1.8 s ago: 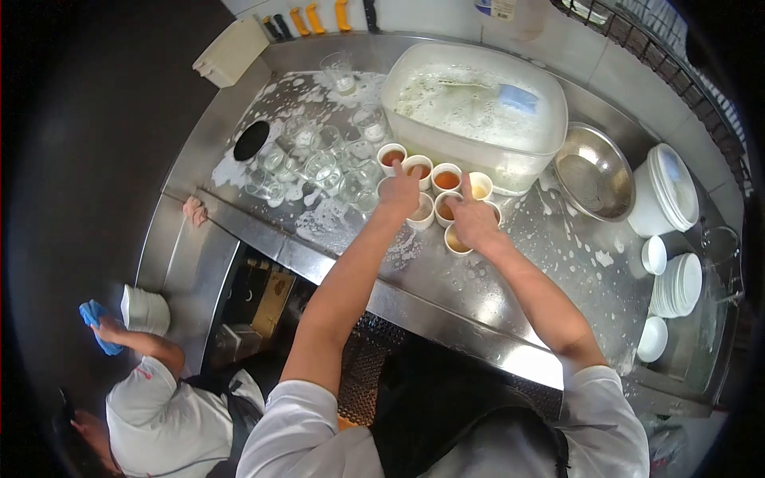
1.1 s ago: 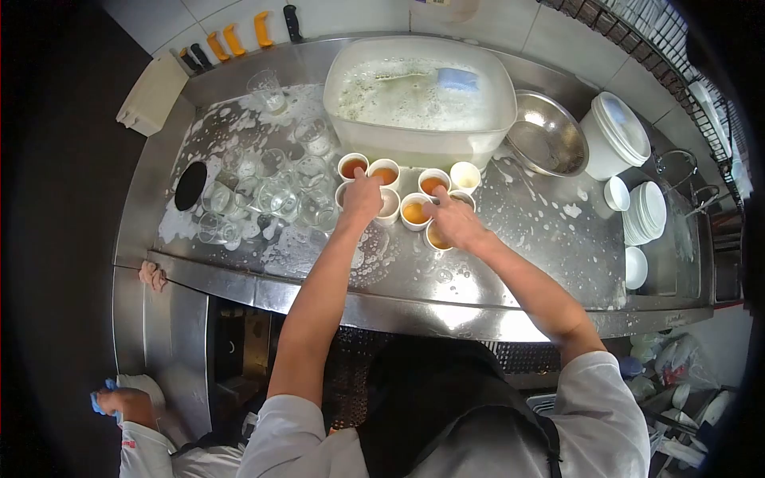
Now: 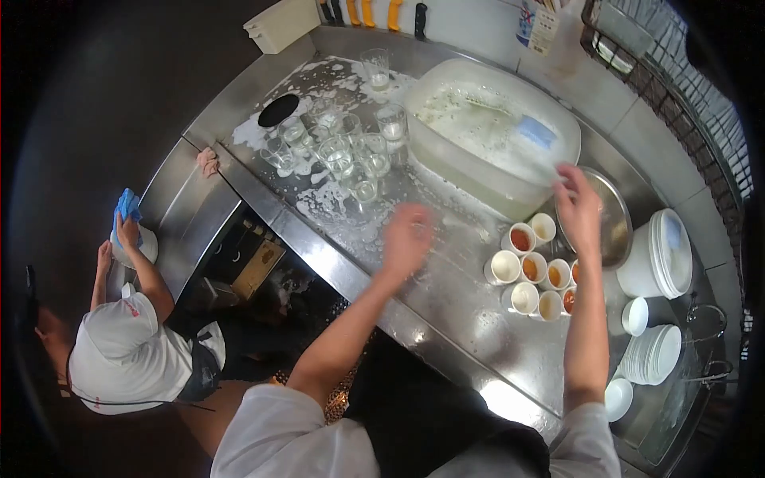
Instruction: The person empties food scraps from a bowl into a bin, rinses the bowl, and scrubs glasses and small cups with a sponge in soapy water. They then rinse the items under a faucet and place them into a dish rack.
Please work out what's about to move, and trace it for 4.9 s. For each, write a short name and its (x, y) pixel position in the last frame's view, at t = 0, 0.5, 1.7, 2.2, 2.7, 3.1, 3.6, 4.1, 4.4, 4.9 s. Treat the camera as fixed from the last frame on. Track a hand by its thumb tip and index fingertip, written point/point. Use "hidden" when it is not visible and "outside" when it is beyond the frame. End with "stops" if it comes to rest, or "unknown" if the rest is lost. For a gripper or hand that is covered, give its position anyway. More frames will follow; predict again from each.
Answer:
blue-green sponge: (537, 131) (520, 147) (366, 135) (358, 119) (350, 134) (339, 137) (328, 126) (307, 132) (364, 86) (463, 117)
clear drinking glass: (365, 189) (377, 189) (391, 191) (393, 181) stops
clear drinking glass: (374, 158) (374, 158) (371, 157) (389, 170) (394, 166) (399, 162) (404, 158) stops
clear drinking glass: (337, 155) (337, 155) (337, 155) (337, 155) (348, 168) (367, 158) stops
clear drinking glass: hidden (345, 128) (345, 128) (345, 128) (342, 137) (340, 144) (321, 157) stops
clear drinking glass: hidden (317, 140) (317, 140) (317, 140) (317, 140) (317, 140) (317, 140) (306, 155) (322, 138) (358, 132)
left hand: (427, 225)/(422, 214) (394, 198)/(370, 175) (394, 209)/(378, 176) (382, 171)/(371, 151) (349, 163)/(347, 153) (348, 184)/(341, 155) (327, 161)/(330, 150) (299, 147)/(304, 144) (321, 146)/(314, 129) (271, 163)/(257, 153)
right hand: (558, 184)/(560, 169) (510, 143)/(516, 135) (355, 151)/(366, 147) (334, 121)/(348, 117) (335, 135)/(346, 139) (334, 143)/(342, 137) (313, 113)/(327, 118) (295, 129)/(309, 132) (347, 66)/(360, 80) (446, 113)/(450, 111)

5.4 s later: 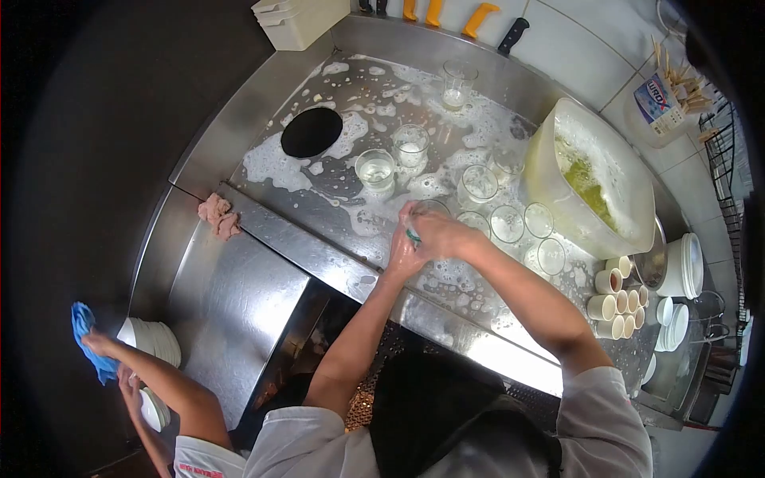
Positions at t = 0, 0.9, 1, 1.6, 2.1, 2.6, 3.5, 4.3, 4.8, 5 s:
blue-green sponge: (415, 235) (564, 169) (546, 173) (392, 214) (587, 157) (621, 191) stops
clear drinking glass: (428, 221) (449, 194) (449, 194) (449, 194) (449, 194) (449, 194) hidden hidden hidden hidden
clear drinking glass: (375, 171) (375, 171) (374, 163) (399, 195) (406, 208) (416, 211) hidden hidden hidden hidden
bunch of clear drinking glasses: hidden hidden hidden hidden hidden hidden (424, 179) (486, 237) (549, 266) (575, 279)
bunch of clear drinking glasses: hidden hidden hidden hidden hidden hidden (503, 251) (561, 299) (582, 312) (622, 344)
left hand: (437, 237)/(414, 203) (390, 183)/(361, 169) (388, 162)/(361, 158) (407, 214)/(381, 181) (401, 227)/(400, 195) (430, 201)/(455, 203) (418, 176)/(423, 170) (474, 235)/(486, 234) (569, 304)/(577, 296) (575, 289)/(581, 277)
right hand: (427, 244)/(419, 224) (560, 169)/(561, 163) (552, 180)/(548, 173) (391, 217)/(393, 204) (569, 121)/(580, 133) (554, 246)/(545, 215) (494, 262)/(491, 249) (553, 299)/(553, 295) (586, 309)/(591, 298) (621, 347)/(631, 332)

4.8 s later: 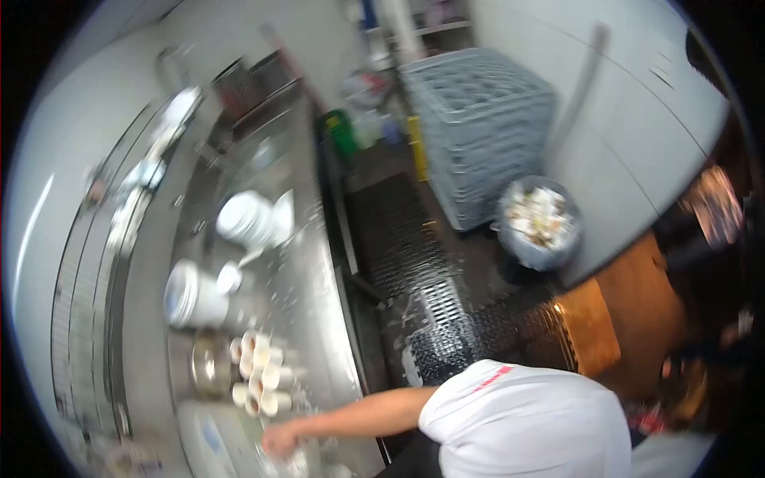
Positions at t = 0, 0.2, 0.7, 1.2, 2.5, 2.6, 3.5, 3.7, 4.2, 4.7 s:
bunch of clear drinking glasses: outside outside (222, 387) (232, 237) (274, 155) (281, 169) (266, 159) (278, 172) (234, 149) (259, 151)
bunch of clear drinking glasses: (290, 454) (267, 435) (215, 328) (244, 211) (284, 148) (282, 149) (270, 148) (279, 149) (226, 122) (274, 145)
left hand: (296, 477)/(287, 472) outside (221, 396)/(219, 390) (239, 234)/(231, 237) (272, 153)/(268, 156) (277, 167)/(273, 171) (269, 156)/(263, 161) (279, 169)/(276, 173) (234, 150)/(231, 152) (263, 150)/(261, 156)
right hand: (286, 459)/(277, 457) (268, 436)/(254, 433) (221, 324)/(211, 323) (243, 212)/(237, 215) (283, 149)/(280, 151) (278, 149)/(276, 152) (270, 147)/(269, 153) (274, 147)/(275, 152) (232, 119)/(228, 120) (276, 144)/(274, 150)

